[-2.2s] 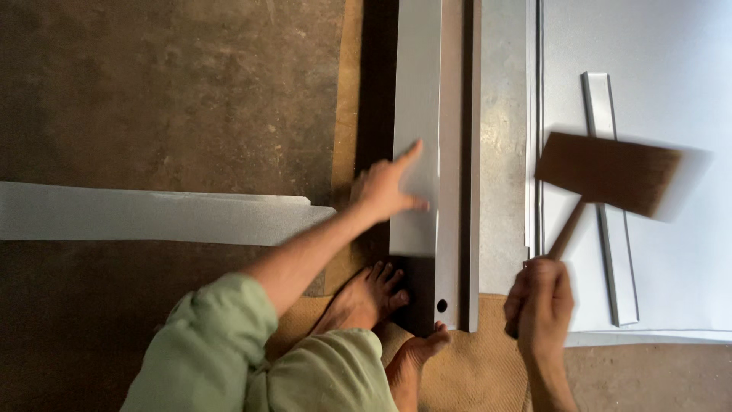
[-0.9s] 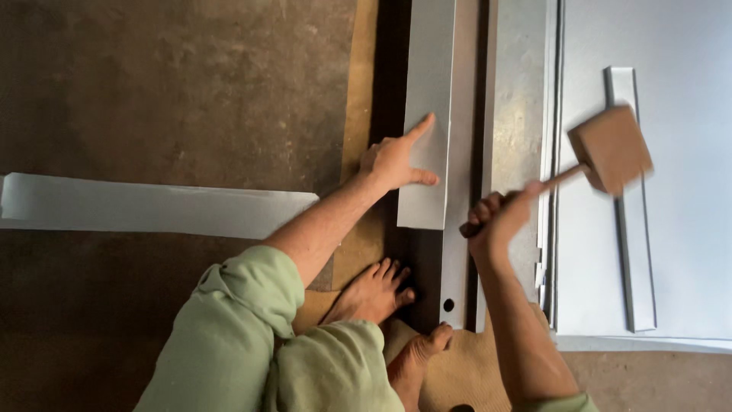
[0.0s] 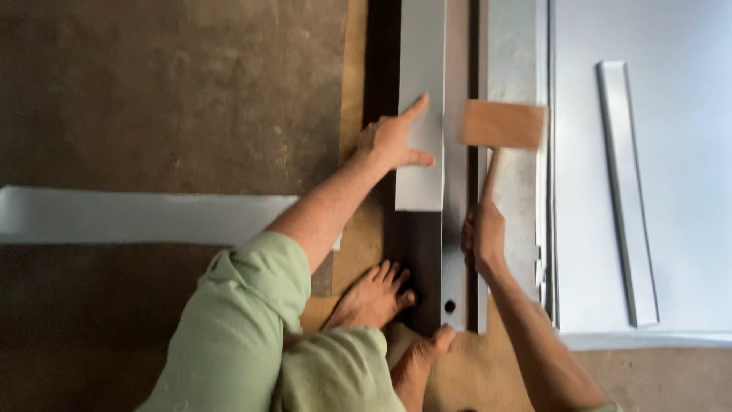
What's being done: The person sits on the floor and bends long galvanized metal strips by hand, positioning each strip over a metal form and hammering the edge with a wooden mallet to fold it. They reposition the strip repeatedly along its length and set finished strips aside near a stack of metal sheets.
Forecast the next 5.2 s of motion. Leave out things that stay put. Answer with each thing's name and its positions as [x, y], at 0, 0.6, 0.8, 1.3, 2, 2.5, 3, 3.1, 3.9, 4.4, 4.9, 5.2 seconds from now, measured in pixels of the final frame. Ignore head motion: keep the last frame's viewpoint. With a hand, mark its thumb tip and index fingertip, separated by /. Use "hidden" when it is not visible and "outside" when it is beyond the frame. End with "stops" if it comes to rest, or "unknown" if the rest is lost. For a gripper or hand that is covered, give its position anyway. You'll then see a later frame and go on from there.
wooden mallet: [501, 129] [545, 195] [506, 198] [550, 168] [538, 126] [493, 193] [522, 210] [522, 210] [504, 188] [580, 237] [524, 269] [532, 300]
galvanized metal strip: [422, 86] [423, 86] [424, 95] [427, 99] [425, 128] [431, 129] [423, 180] [423, 147] [425, 107] [419, 118] stops
left hand: [434, 170]/[425, 93] [436, 169]/[426, 93] [437, 168]/[425, 93] [436, 174]/[425, 99] [432, 247]/[419, 177] [406, 216]/[401, 161] [366, 153]/[378, 117] [441, 201]/[363, 144] [451, 154]/[396, 125] [448, 150]/[394, 123] [446, 153]/[399, 129] [445, 152]/[398, 128]
right hand: [514, 193]/[485, 225] [518, 255]/[489, 277] [512, 254]/[483, 284] [503, 223]/[485, 252] [506, 187]/[485, 214] [492, 245]/[492, 257] [508, 254]/[512, 246] [480, 260]/[487, 258] [493, 214]/[501, 212] [494, 256]/[494, 251] [489, 351]/[484, 356] [497, 341]/[491, 352]

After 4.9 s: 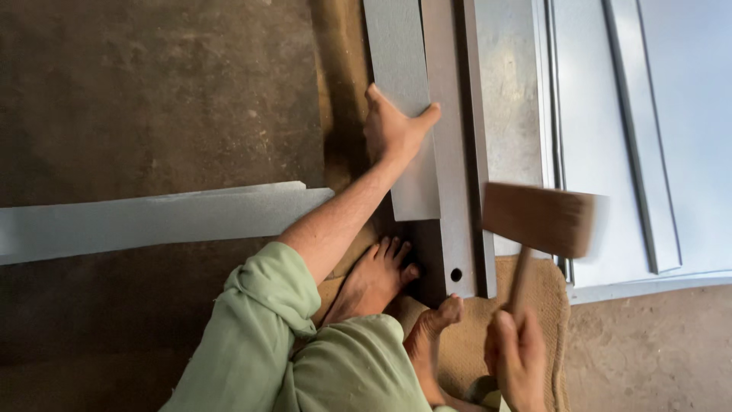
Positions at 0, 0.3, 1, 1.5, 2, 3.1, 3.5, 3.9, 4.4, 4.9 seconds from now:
wooden mallet: [535, 225] [546, 259] [530, 191] [513, 196] [587, 289] outside outside outside outside outside
galvanized metal strip: [400, 80] [401, 75] [402, 95] [407, 97] [410, 143] [418, 124] [421, 127] [421, 131] [424, 131] [430, 133]
left hand: [435, 106]/[380, 87] [435, 105]/[379, 86] [435, 103]/[375, 82] [439, 106]/[380, 84] [448, 196]/[384, 165] [443, 43]/outside [446, 43]/outside [449, 40]/outside [452, 38]/outside [455, 43]/outside
right hand: [503, 317]/[499, 322] [511, 306]/[506, 318] [510, 276]/[496, 301] [511, 274]/[497, 303] [515, 261]/[512, 259] [499, 20]/[505, 38] outside/[504, 16] outside/[506, 22] outside/[497, 18] [492, 29]/[489, 68]

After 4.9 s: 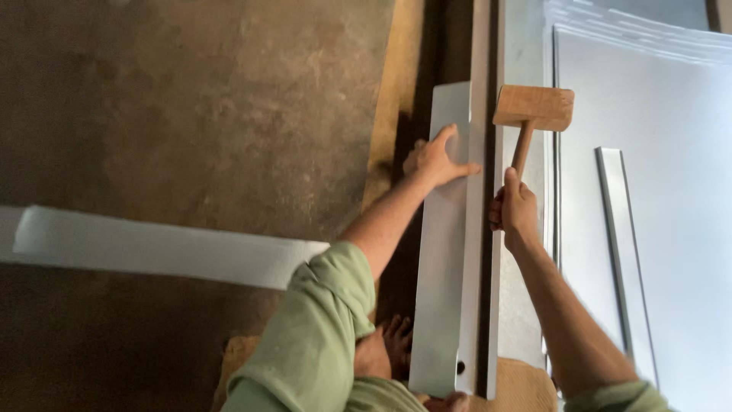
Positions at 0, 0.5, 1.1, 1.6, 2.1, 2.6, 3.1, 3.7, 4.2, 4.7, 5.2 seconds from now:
wooden mallet: [533, 112] [640, 92] [573, 239] [605, 208] [614, 153] [573, 224] [519, 214] [560, 182] [554, 162] [541, 132] [527, 158]
left hand: [475, 176]/[451, 125] [453, 186]/[450, 126] [450, 187]/[448, 129] [455, 189]/[453, 128] stops
right hand: [504, 175]/[497, 199] [530, 191]/[525, 204] [514, 304]/[510, 318] [518, 272]/[505, 286] [535, 220]/[510, 245] [538, 287]/[518, 302] [527, 282]/[500, 303] [527, 246]/[504, 271] [528, 221]/[503, 243] [525, 188]/[501, 214] [513, 217]/[495, 244]

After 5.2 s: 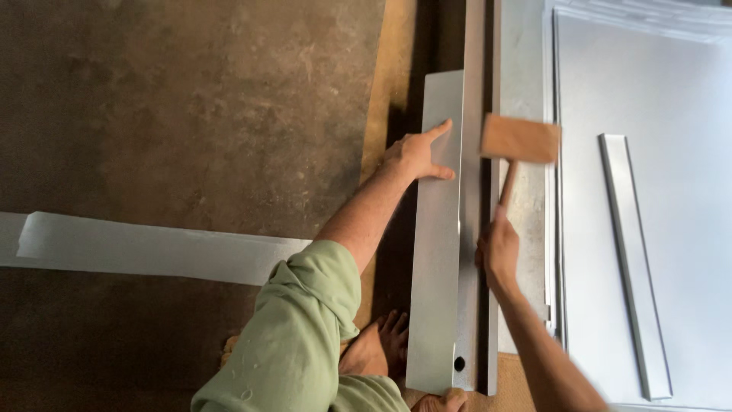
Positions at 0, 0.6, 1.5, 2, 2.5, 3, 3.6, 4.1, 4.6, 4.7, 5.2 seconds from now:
wooden mallet: [519, 143] [677, 296] [484, 278] [488, 253] [633, 327] [602, 272] [503, 209] [495, 267] [547, 259] [557, 255] [533, 217]
galvanized metal strip: [438, 227] [435, 216] [431, 218] [433, 215] [434, 218] [437, 219] [439, 218] [441, 220] [443, 158] [442, 152] [445, 144]
left hand: [452, 182]/[449, 118] [439, 248]/[439, 187] [440, 246]/[438, 185] [441, 251]/[442, 186] [441, 249]/[436, 187] [446, 251]/[440, 186] [451, 251]/[442, 183] [436, 365]/[436, 284] [444, 271]/[444, 204] stops
right hand: [507, 206]/[490, 234] [555, 323]/[541, 322] [508, 343]/[492, 360] [515, 310]/[497, 325] [548, 330]/[512, 333] [525, 297]/[500, 315] [527, 259]/[502, 288] [498, 317]/[491, 339] [547, 325]/[525, 334] [531, 318]/[511, 333] [525, 275]/[502, 294]

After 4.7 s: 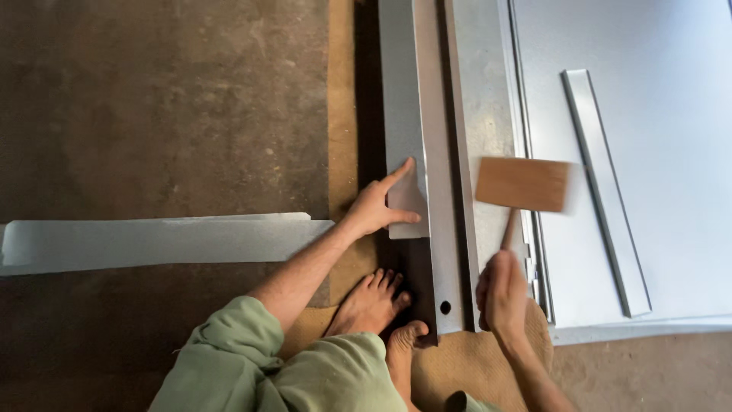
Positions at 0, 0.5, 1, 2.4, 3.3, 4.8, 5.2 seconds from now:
wooden mallet: [522, 189] [497, 157] [484, 180] [477, 174] [472, 215] [556, 257] outside
galvanized metal strip: [401, 105] [402, 97] [404, 105] [402, 115] [402, 131] [400, 126] [403, 152]
left hand: [417, 224]/[410, 159] [418, 222]/[407, 156] [419, 221]/[408, 154] [418, 221]/[395, 200] [412, 232]/[392, 199] [411, 232]/[390, 198] [416, 274]/[400, 244]
right hand: [504, 252]/[488, 270] [496, 214]/[478, 236] [495, 230]/[477, 253] [471, 234]/[467, 254] [466, 284]/[480, 290] [488, 295]/[480, 309] outside

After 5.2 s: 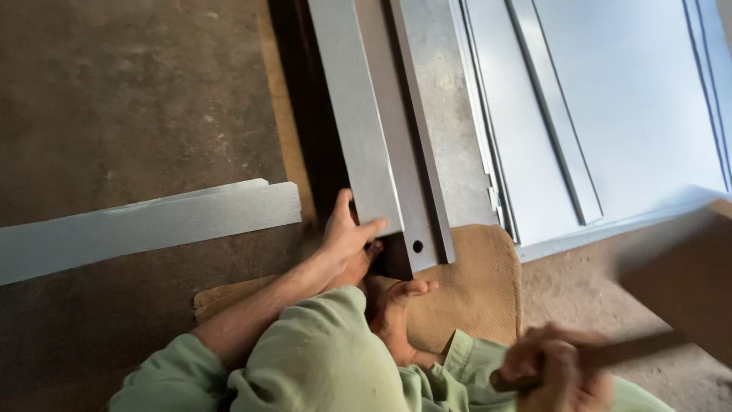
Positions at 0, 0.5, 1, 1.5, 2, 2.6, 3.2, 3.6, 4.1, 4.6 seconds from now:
wooden mallet: [692, 292] [524, 275] [420, 151] outside outside [445, 13] [400, 40] [513, 68] [490, 171] [466, 216]
galvanized metal strip: [353, 97] [358, 133] [365, 131] [367, 127] [368, 123] [366, 129] [365, 128] [368, 124] [366, 123] [362, 124]
left hand: [386, 222]/[366, 195] [390, 233]/[384, 222] [352, 71]/[348, 78] [357, 75]/[356, 81] [356, 74]/[356, 80] [356, 71]/[354, 75] [356, 69]/[351, 71] [357, 67]/[352, 72] [356, 69]/[351, 72] [355, 67]/[342, 73]
right hand: [561, 333]/[544, 341] [457, 243]/[468, 252] [421, 239]/[426, 253] [456, 88]/[452, 103] [404, 15]/[417, 36] [420, 55]/[424, 79] [441, 131]/[438, 148] [464, 181]/[459, 202] [473, 260]/[467, 277] [469, 298]/[465, 315]

